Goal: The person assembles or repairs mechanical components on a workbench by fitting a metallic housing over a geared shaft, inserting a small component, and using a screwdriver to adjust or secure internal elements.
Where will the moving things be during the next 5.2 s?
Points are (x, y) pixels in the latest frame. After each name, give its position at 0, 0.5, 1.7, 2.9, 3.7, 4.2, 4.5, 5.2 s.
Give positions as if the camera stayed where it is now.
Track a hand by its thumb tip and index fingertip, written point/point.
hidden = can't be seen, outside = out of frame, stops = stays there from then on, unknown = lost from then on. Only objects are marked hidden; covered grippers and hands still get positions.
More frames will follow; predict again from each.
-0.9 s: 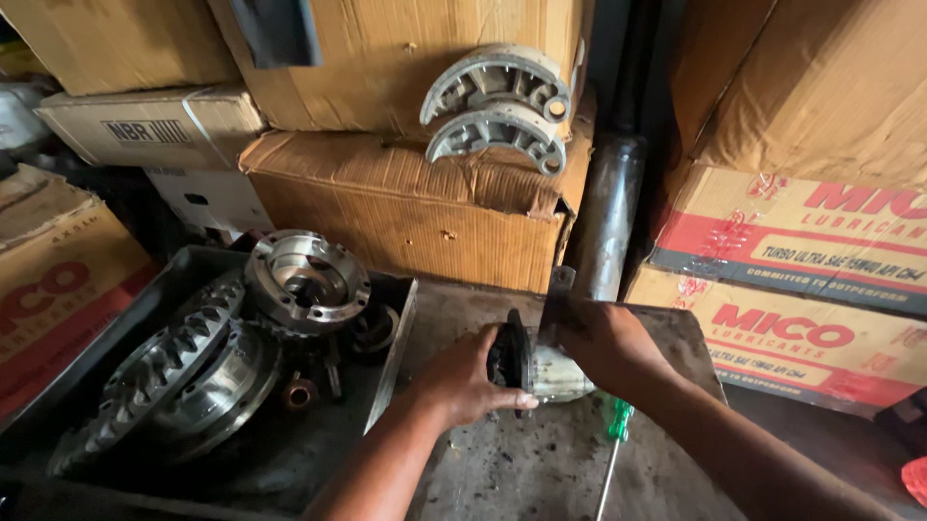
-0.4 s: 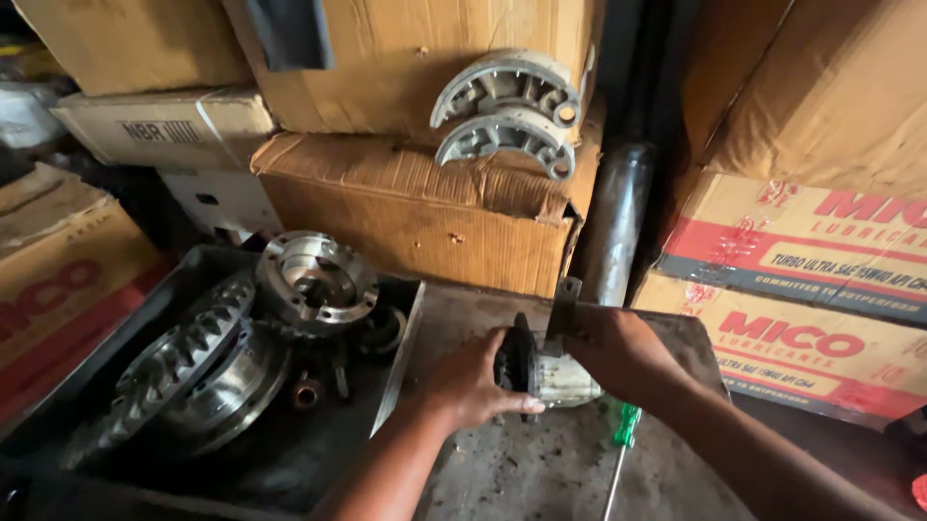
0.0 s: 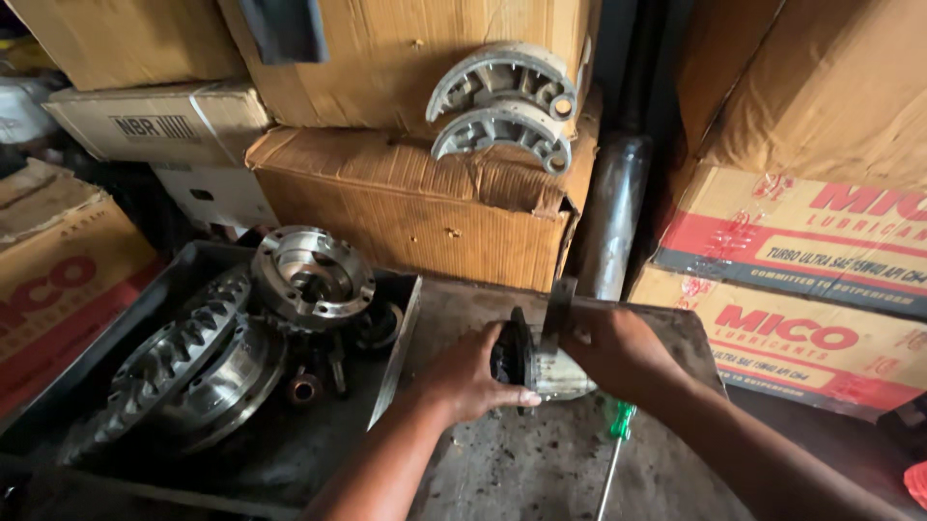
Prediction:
flat metal scraper blade: (556, 314) (553, 332) (557, 343) (576, 328) (574, 309) (567, 315) (557, 324) (563, 309)
right hand: (557, 337)/(551, 323) (560, 351)/(554, 341) (563, 360)/(555, 347) (576, 347)/(571, 332) (575, 342)/(569, 332) (568, 349)/(569, 338) (562, 354)/(558, 341) (562, 343)/(556, 329)

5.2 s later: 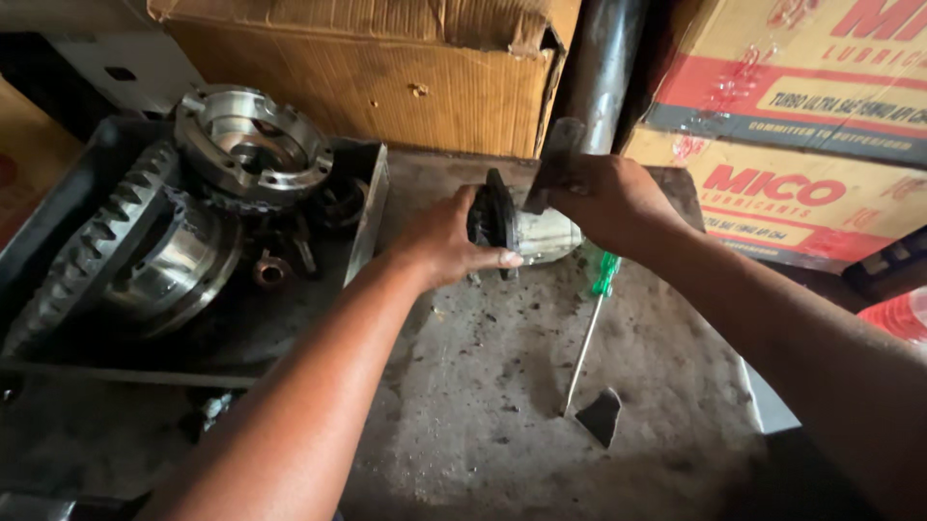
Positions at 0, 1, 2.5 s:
flat metal scraper blade: (552, 165) (554, 179) (589, 158)
left hand: (519, 269)/(479, 182) (517, 266)/(482, 187) (512, 292)/(491, 167)
right hand: (550, 204)/(543, 190) (554, 214)/(546, 201) (590, 175)/(571, 175)

